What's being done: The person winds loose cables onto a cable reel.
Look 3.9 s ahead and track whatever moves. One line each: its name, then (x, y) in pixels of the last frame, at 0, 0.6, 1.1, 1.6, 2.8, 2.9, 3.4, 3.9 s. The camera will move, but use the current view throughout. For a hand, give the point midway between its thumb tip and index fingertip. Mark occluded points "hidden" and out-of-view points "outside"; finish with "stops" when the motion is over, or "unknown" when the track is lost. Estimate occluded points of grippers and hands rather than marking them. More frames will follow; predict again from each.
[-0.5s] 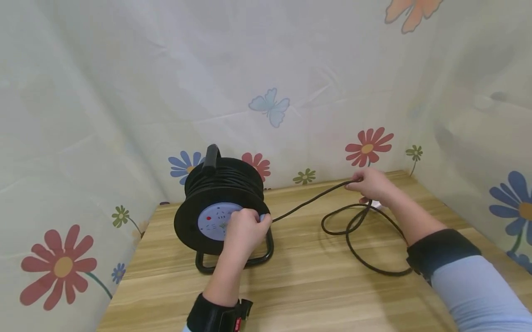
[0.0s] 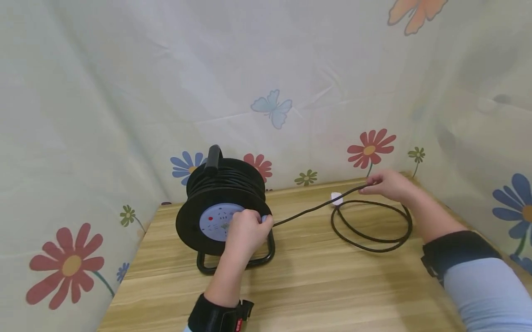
black cable with white plug: (362, 187) (355, 189) (355, 188) (352, 192) (334, 190) (332, 191) (326, 193) (316, 197)
left hand: (268, 223) (267, 221) (267, 221) (269, 229) (265, 244) (264, 243) (260, 249) (251, 254)
right hand: (363, 191) (364, 191) (362, 191) (357, 196) (335, 195) (334, 197) (326, 198) (317, 202)

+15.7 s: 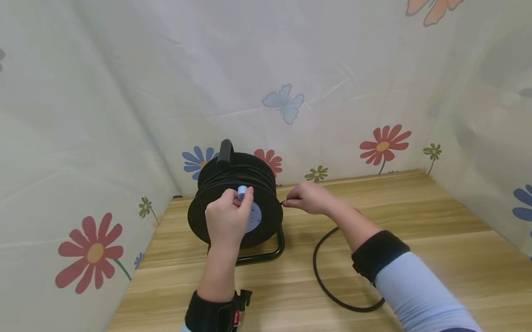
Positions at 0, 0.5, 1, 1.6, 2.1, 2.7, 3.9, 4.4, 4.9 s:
black cable with white plug: (315, 254) (312, 255) (318, 193) (353, 179) (357, 178) (354, 180) (319, 193) (369, 198) (363, 201)
left hand: (250, 195) (250, 195) (250, 198) (254, 200) (253, 200) (260, 200) (283, 223) (280, 236) (276, 240)
right hand: (289, 206) (296, 205) (321, 197) (357, 184) (363, 185) (357, 185) (320, 200) (304, 208) (296, 214)

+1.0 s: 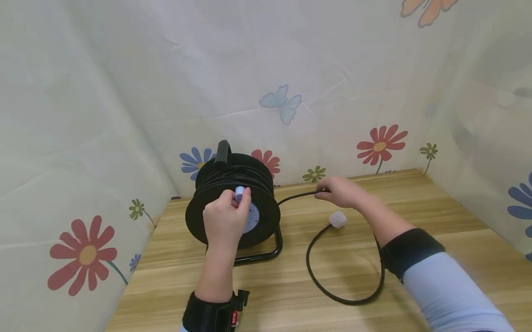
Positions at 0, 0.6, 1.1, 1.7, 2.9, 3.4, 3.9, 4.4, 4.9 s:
black cable with white plug: (316, 193) (350, 178) (354, 178) (351, 179) (316, 193) (366, 197) (360, 200) (310, 203) (356, 177)
left hand: (248, 197) (251, 199) (251, 199) (257, 200) (280, 223) (277, 236) stops
right hand: (319, 196) (354, 184) (360, 184) (354, 185) (317, 199) (301, 208) (293, 214) (316, 208) (358, 181)

